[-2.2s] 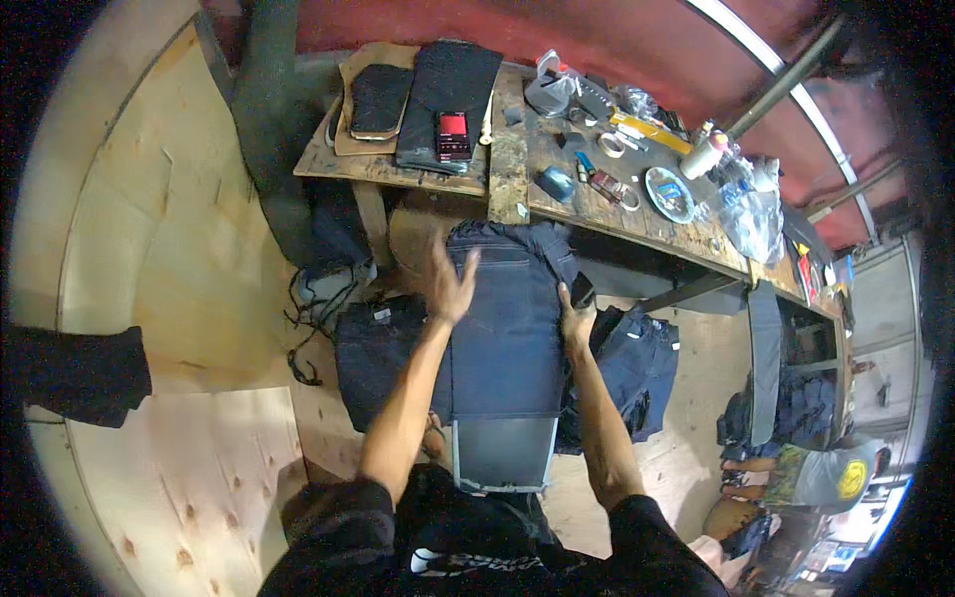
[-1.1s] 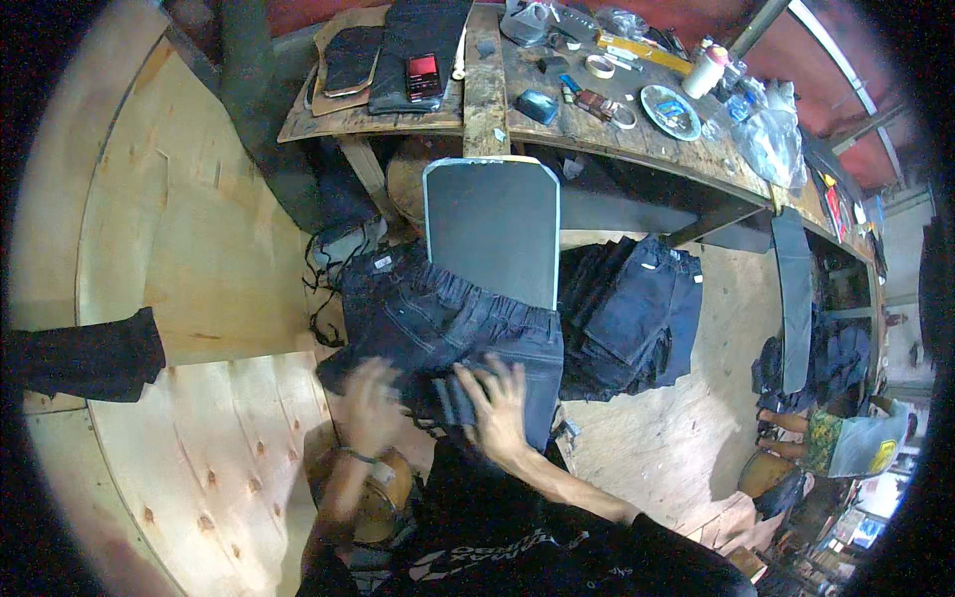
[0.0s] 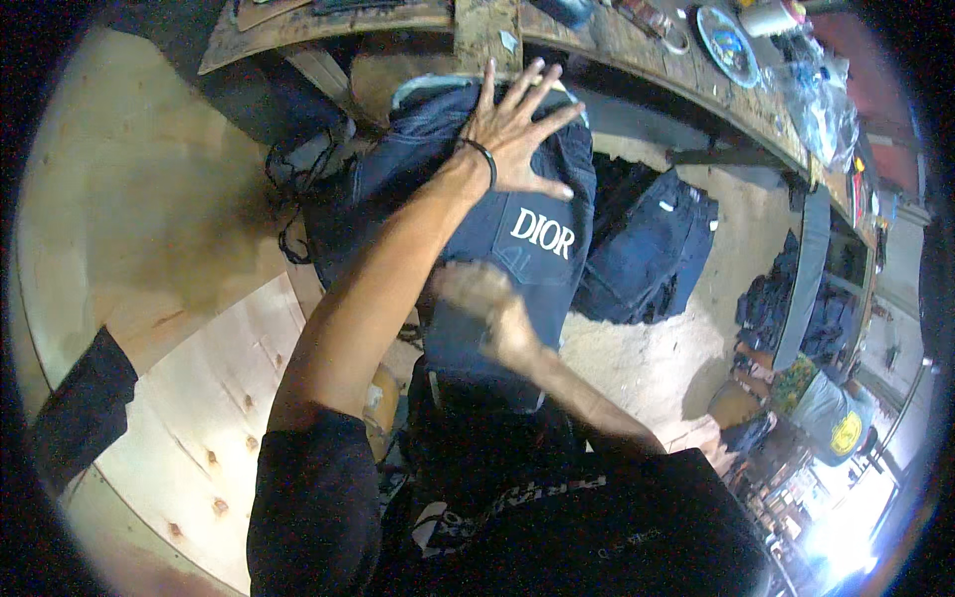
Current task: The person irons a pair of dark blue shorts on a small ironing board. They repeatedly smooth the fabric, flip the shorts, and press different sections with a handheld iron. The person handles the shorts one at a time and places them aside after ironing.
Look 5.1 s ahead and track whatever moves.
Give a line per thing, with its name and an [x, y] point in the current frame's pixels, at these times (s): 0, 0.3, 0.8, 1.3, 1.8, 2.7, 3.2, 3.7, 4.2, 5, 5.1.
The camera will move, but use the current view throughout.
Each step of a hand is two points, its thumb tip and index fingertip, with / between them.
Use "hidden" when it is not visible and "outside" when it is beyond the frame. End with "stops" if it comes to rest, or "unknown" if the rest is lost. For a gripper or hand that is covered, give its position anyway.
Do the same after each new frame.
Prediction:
dark blue DIOR shorts: [500, 231] [480, 234] [477, 225] [477, 228] [478, 231] [512, 284] [489, 200] [487, 199] [503, 193] [497, 203] [494, 200]
black hand-held pressing block: [455, 325] [460, 376] [463, 403] [482, 370] [511, 391] [463, 285] [539, 110] [559, 139] [472, 328] [509, 305] [516, 341]
left hand: [561, 195]/[584, 105] [554, 192]/[571, 104] [526, 150]/[491, 101] unknown
right hand: [452, 361]/[426, 324] [470, 388]/[438, 358] [474, 412]/[449, 376] [492, 403]/[461, 379] [507, 374]/[483, 338] [448, 261]/[467, 212] [547, 138]/[558, 82] [545, 172]/[558, 125] [484, 308]/[436, 287] [493, 269]/[467, 225] [500, 292]/[473, 253]

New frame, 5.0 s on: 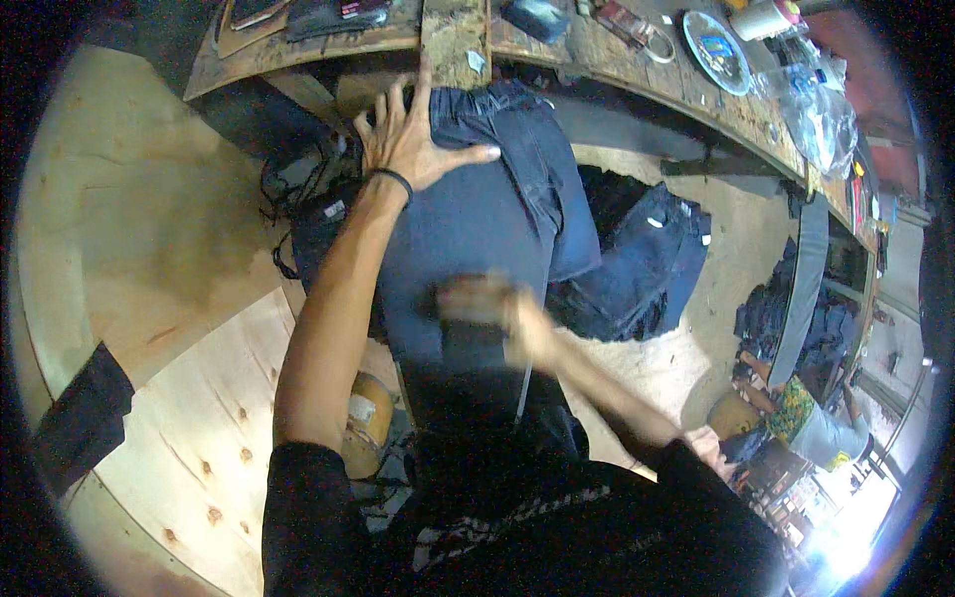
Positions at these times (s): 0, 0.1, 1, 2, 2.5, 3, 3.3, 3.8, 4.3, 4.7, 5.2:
dark blue DIOR shorts: [477, 224] [474, 221] [482, 197] [649, 261] stops
dark blue DIOR shorts: [321, 239] [321, 239] [321, 239] [321, 239] [373, 258] [470, 454] [432, 444] [449, 455] [450, 371] [456, 268] [464, 252]
black hand-held pressing block: [473, 337] [482, 372] [578, 200] hidden hidden hidden hidden hidden hidden hidden hidden
left hand: [489, 157]/[422, 56] [487, 156]/[421, 56] [389, 161]/[351, 133] [425, 359]/[403, 331] [365, 242]/[352, 211] [442, 465]/[436, 455] [413, 398]/[385, 407] [457, 407]/[424, 415] [479, 369]/[475, 326] [537, 214]/[523, 143] [490, 224]/[455, 180]
right hand: [457, 301]/[431, 257] [467, 323]/[438, 284] [545, 197]/[568, 178] [601, 328]/[624, 331] [530, 417]/[532, 405] [497, 461]/[484, 439] [558, 411]/[567, 395] [494, 444]/[495, 434] [523, 355]/[563, 334] [549, 235]/[582, 213] [503, 282]/[545, 269]

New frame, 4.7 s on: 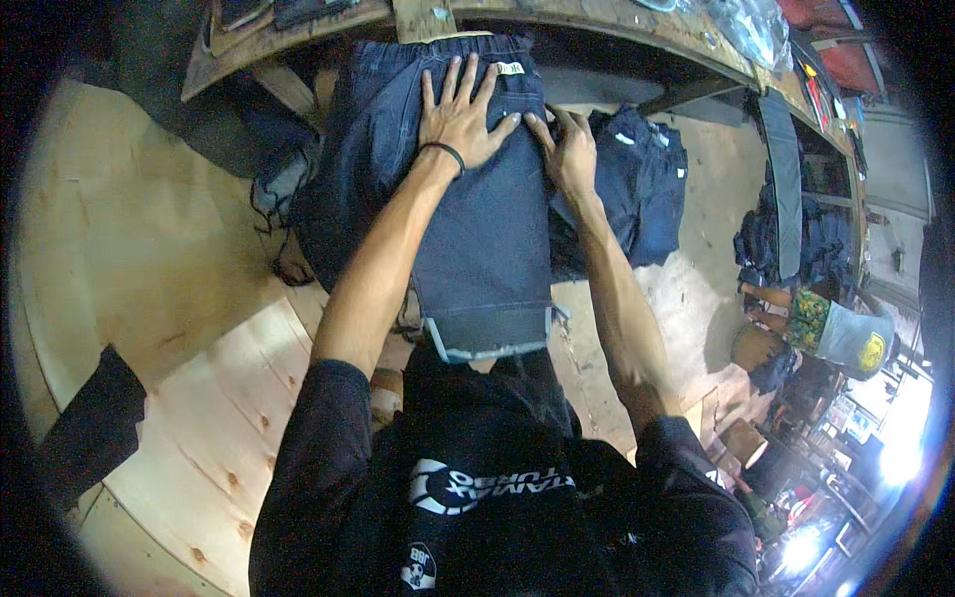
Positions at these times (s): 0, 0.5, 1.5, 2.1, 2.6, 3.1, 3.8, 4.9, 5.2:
dark blue DIOR shorts: [455, 187] [460, 171] [447, 148] [452, 133] [456, 134] [451, 140] [462, 180] [464, 154] [455, 138]
black hand-held pressing block: hidden hidden [428, 147] [468, 184] [492, 251] [491, 286] [502, 134] [498, 66] [496, 85]
left hand: [517, 122]/[492, 68] [479, 139]/[440, 114] [487, 68]/[448, 47] [487, 60]/[438, 49] [482, 60]/[433, 47] [486, 59]/[436, 50] [416, 174]/[380, 167] [473, 73]/[381, 38] [468, 44]/[382, 15]
right hand: [532, 132]/[555, 115] [501, 190]/[536, 180] [439, 197]/[394, 163] [495, 285]/[444, 262] [487, 242]/[447, 219] [488, 245]/[452, 218] [519, 161]/[511, 114] [508, 59]/[504, 17] [494, 103]/[472, 63]

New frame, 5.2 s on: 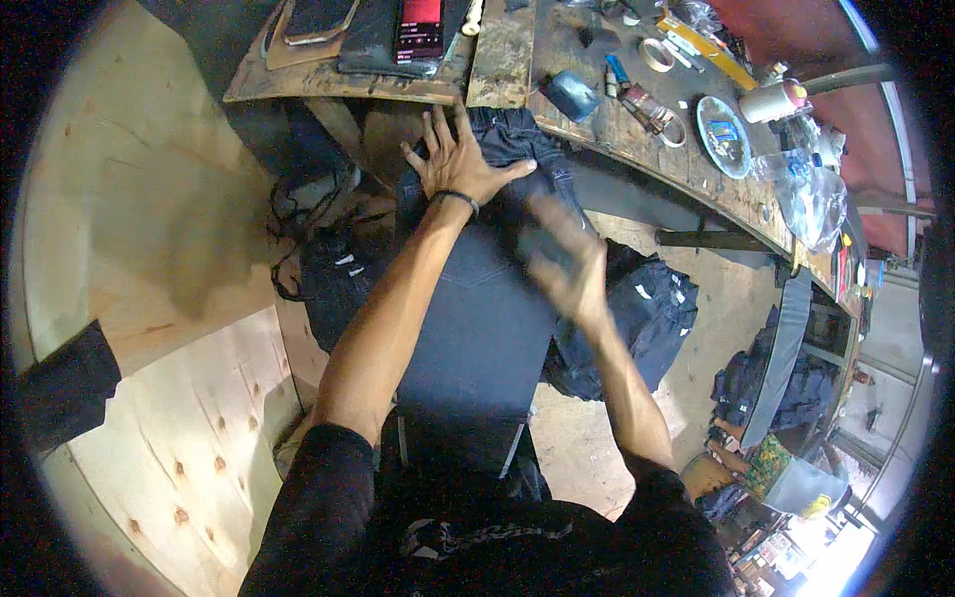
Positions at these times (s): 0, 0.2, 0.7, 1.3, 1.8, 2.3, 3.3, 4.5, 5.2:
dark blue DIOR shorts: [480, 269] [481, 273] [480, 267] [478, 271] [483, 270] [488, 269] [485, 262] [478, 290] [461, 399]
black hand-held pressing block: [540, 243] [532, 252] [545, 314] [499, 399] [487, 358] [448, 344] [541, 306] [580, 277] [521, 410]
left hand: [530, 169]/[453, 98] [532, 162]/[463, 85] [504, 214]/[532, 190] [502, 192]/[532, 163] unknown
right hand: [531, 261]/[526, 209] [521, 280]/[505, 228] [531, 328]/[518, 279] [495, 390]/[474, 349] [492, 395]/[461, 361] [464, 390]/[428, 345] [515, 379]/[501, 337] [557, 274]/[578, 261] [517, 418]/[533, 388]

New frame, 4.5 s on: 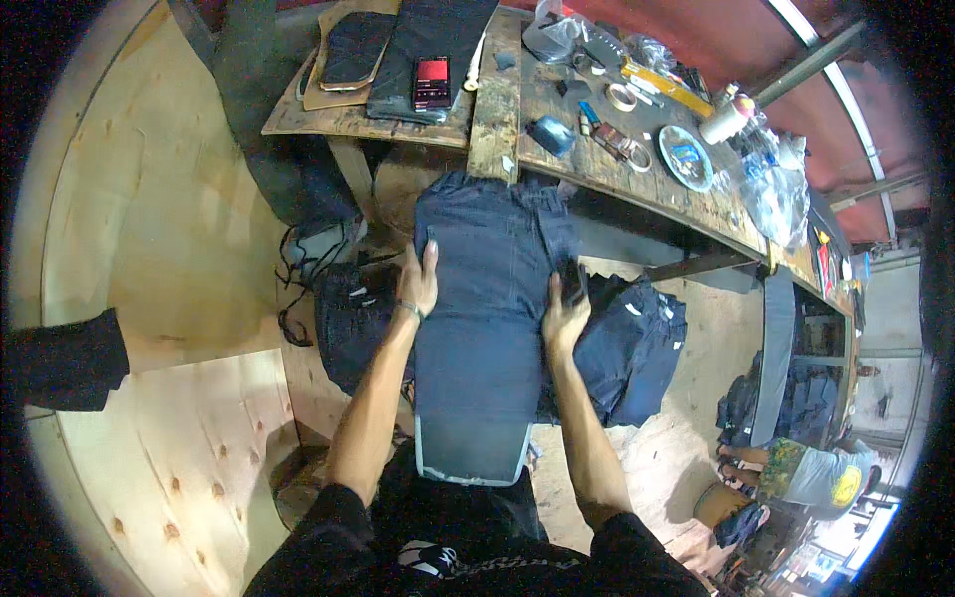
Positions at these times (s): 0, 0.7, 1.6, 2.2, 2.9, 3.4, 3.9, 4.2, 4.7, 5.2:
dark blue DIOR shorts: [485, 298] [472, 406] [474, 299] [483, 303] [487, 302] [486, 291] [486, 280] [486, 285] [483, 334] [481, 399]
black hand-held pressing block: [573, 284] [531, 405] [427, 421] [437, 400] [465, 429] [470, 345] [488, 355] [490, 389] [567, 330] [399, 412]
left hand: [435, 238]/[415, 230] [396, 476]/[389, 465] [536, 269]/[539, 210] [550, 255]/[520, 223] [546, 246]/[509, 212] unknown
right hand: [553, 281]/[570, 272] [527, 417]/[541, 378] [448, 424]/[417, 377] [443, 393]/[419, 357] [451, 442]/[454, 388] [464, 376]/[449, 322] [482, 408]/[464, 367] [494, 399]/[478, 355] [543, 336]/[562, 322] [414, 419]/[402, 379]

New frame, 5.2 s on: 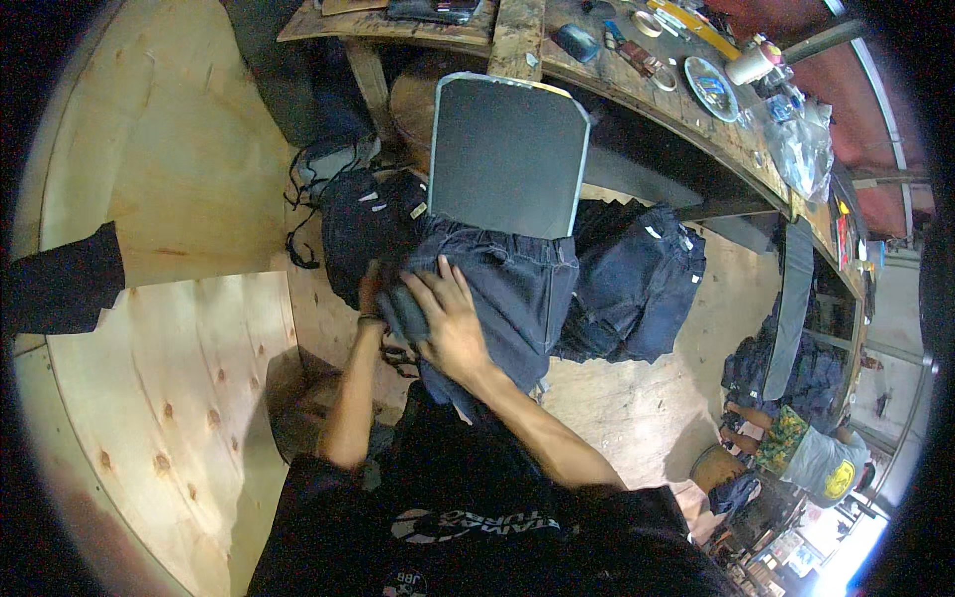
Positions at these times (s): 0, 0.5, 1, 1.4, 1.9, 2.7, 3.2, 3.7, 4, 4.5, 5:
dark blue DIOR shorts: [492, 306] [511, 254] [505, 200] [499, 204] [495, 197] [506, 173] [513, 177] [511, 179] [507, 179] [503, 178] [507, 186]
black hand-held pressing block: [403, 310] [456, 187] [591, 116] [554, 135] [550, 133] [459, 280] [510, 173] [510, 262] [525, 250] [478, 200] [601, 162]
left hand: [384, 254]/[381, 246] [400, 158]/[391, 161] [537, 148]/[505, 88] [517, 160]/[478, 153] [501, 119]/[467, 99] [537, 124]/[482, 69] [537, 117]/[481, 73] [527, 117]/[477, 69] [526, 114]/[487, 58] [540, 118]/[510, 54] [458, 92]/[413, 81]
right hand: [418, 320]/[409, 271] [462, 217]/[465, 155] [575, 144]/[601, 110] [548, 158]/[575, 115] [549, 157]/[573, 115] [485, 280]/[443, 235] [503, 282]/[471, 237] [507, 286]/[488, 246] [504, 320]/[487, 280] [474, 223]/[449, 188] [582, 148]/[609, 155]

